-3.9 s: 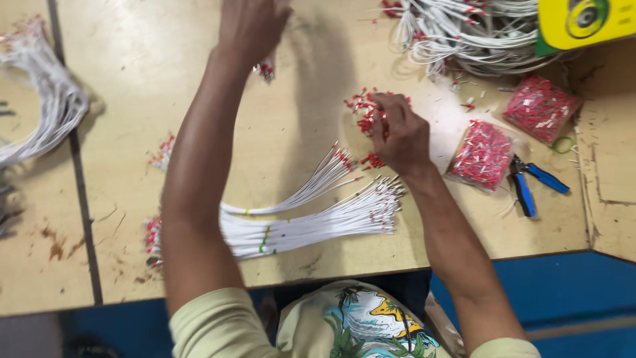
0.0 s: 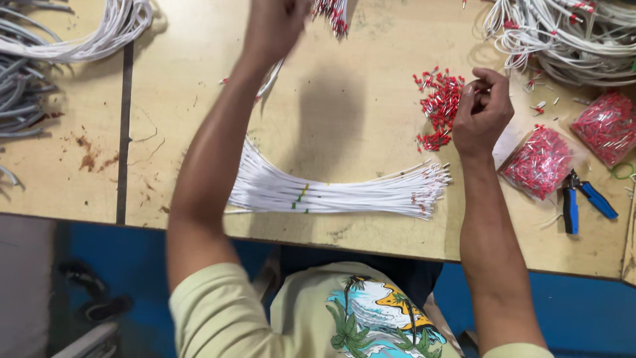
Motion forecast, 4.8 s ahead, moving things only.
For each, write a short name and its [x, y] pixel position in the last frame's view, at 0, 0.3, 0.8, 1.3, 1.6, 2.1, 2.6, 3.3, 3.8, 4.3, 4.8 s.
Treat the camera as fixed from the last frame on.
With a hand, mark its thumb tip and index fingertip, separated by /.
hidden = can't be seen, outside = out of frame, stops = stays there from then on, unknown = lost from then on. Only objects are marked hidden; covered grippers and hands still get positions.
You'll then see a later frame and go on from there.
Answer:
white wire bundle with red ferrules and yellow tape: [270, 78] [281, 40] stops
left hand: outside/[303, 12] [314, 175]/[310, 170] [297, 189]/[297, 180] [360, 209]/[366, 197] [397, 216]/[400, 199] [398, 170]/[398, 172] [399, 175]/[393, 175] [394, 169]/[385, 166] [399, 172]/[382, 170] [394, 170]/[384, 174] [396, 173]/[387, 178]
right hand: [470, 86]/[477, 73] [478, 86]/[482, 74] [380, 181]/[376, 175] [391, 210]/[396, 204] [427, 202]/[427, 186] [419, 156]/[411, 150] [415, 165]/[414, 166] [415, 159]/[414, 163] [419, 159]/[419, 166] [438, 154]/[430, 151] [408, 166]/[410, 166]

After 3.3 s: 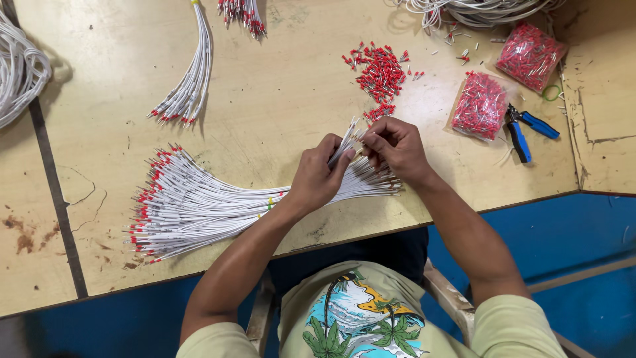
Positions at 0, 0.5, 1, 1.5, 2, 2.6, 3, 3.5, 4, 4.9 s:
white wire bundle with red ferrules and yellow tape: [270, 202] [269, 202] [269, 202] [271, 202] [263, 214] [261, 255] [239, 275] [243, 270] [250, 270] [327, 235]
left hand: [352, 152]/[343, 151] [358, 152]/[341, 156] [353, 153]/[345, 160] [355, 155]/[348, 162] [356, 163]/[344, 167] [358, 230]/[359, 228] [329, 225]/[328, 225] [350, 214]/[344, 211] [358, 218]/[345, 218] [351, 226]/[350, 231]
right hand: [370, 136]/[370, 141] [373, 135]/[375, 142] [389, 125]/[381, 125] [365, 144]/[366, 144] [363, 154]/[372, 159] [386, 218]/[392, 217] [480, 157]/[475, 174] [390, 182]/[382, 204] [375, 216]/[377, 212] [422, 193]/[412, 203]

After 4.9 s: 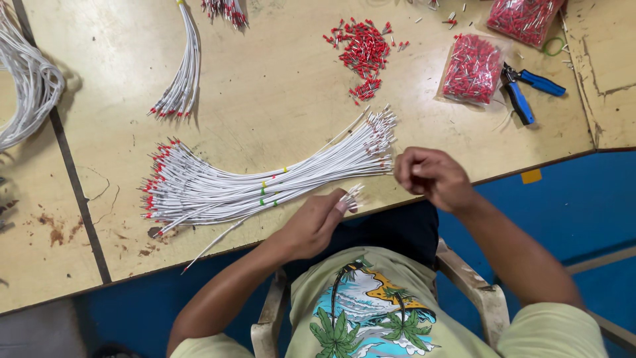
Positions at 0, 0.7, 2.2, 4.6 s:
white wire bundle with red ferrules and yellow tape: [323, 214] [292, 246] [287, 253] [263, 155]
left hand: [345, 203]/[346, 208] [365, 247]/[361, 247] [361, 248]/[353, 252] [352, 125]/[356, 126]
right hand: [418, 166]/[410, 178] [377, 249]/[389, 235] [375, 239]/[386, 239] outside

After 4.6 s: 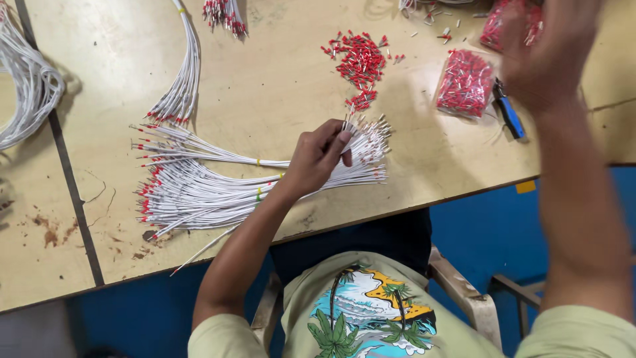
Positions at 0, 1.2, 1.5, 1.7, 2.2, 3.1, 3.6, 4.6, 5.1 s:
white wire bundle with red ferrules and yellow tape: [258, 162] [250, 160] [245, 160] [245, 159] [255, 160] [258, 151] [258, 154] [240, 156] [240, 158]
blue-handled wire cutters: [509, 107] [524, 105] [547, 110] [547, 110] [453, 142] [447, 142] [443, 142] [430, 124] [425, 114]
left hand: [347, 135]/[351, 136] [362, 145]/[364, 145] [363, 150]/[367, 141] [356, 145]/[366, 136] [364, 137]/[362, 138] [336, 160]/[329, 147] [319, 164]/[316, 158] [311, 162]/[313, 151] [312, 169]/[315, 157]
right hand: [508, 18]/outside [514, 134]/[548, 101] [535, 131]/[566, 101] [541, 143]/[554, 109] [439, 165]/[432, 132] [428, 153]/[430, 126] [426, 153]/[427, 127] [399, 132]/[405, 118] [393, 127]/[401, 115]

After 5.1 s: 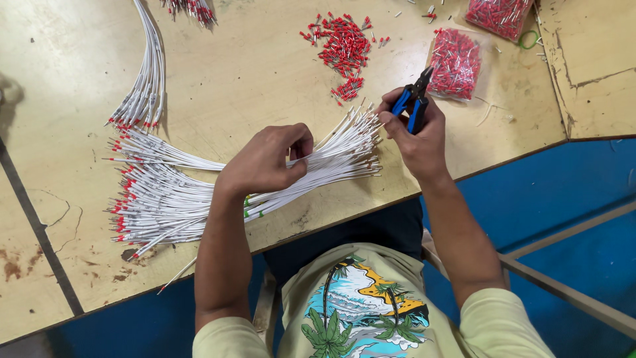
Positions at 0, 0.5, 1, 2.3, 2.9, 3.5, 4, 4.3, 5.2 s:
white wire bundle with red ferrules and yellow tape: [223, 166] [248, 167] stops
blue-handled wire cutters: [413, 98] [413, 116] [415, 143] [406, 172] [405, 172] [401, 174] [396, 166] [392, 165] [388, 161]
left hand: [300, 165]/[302, 153] [314, 150]/[316, 132] [367, 160]/[366, 155] [366, 166]/[375, 156] [370, 169]/[375, 158] [371, 173]/[371, 167] [366, 171]/[366, 167] [363, 171]/[363, 170] [361, 169]/[360, 177]
right hand: [382, 115]/[388, 102] [380, 125]/[389, 115] [395, 148]/[393, 133] [391, 180]/[393, 152] [394, 177]/[395, 153] [393, 173]/[392, 150] [400, 163]/[391, 136] [392, 157]/[387, 131] [377, 149]/[379, 128]

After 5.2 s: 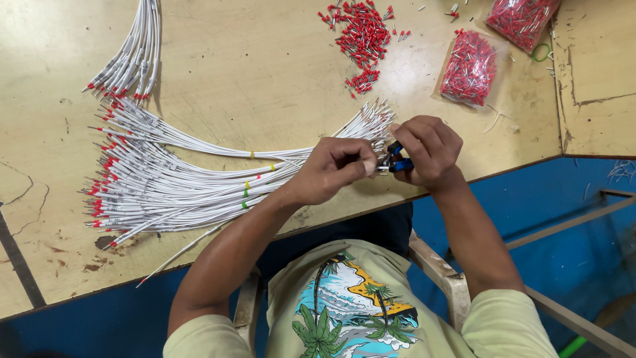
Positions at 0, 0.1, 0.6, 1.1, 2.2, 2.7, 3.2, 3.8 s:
blue-handled wire cutters: [397, 160] [397, 159] [403, 178] [406, 170] [396, 177] [396, 177] [398, 188] [392, 189]
left hand: [370, 166]/[368, 174] [372, 163]/[367, 168] [373, 168]/[375, 166] [379, 167]/[379, 152] [374, 174]/[350, 178] [377, 169]/[374, 161] [393, 192]/[362, 184] [384, 191]/[357, 184]
right hand: [386, 147]/[393, 125] [388, 151]/[393, 126] [390, 179]/[395, 165] [396, 173]/[401, 164] [386, 180]/[374, 168] [387, 182]/[387, 165] [390, 195]/[380, 176] [382, 193]/[371, 182]

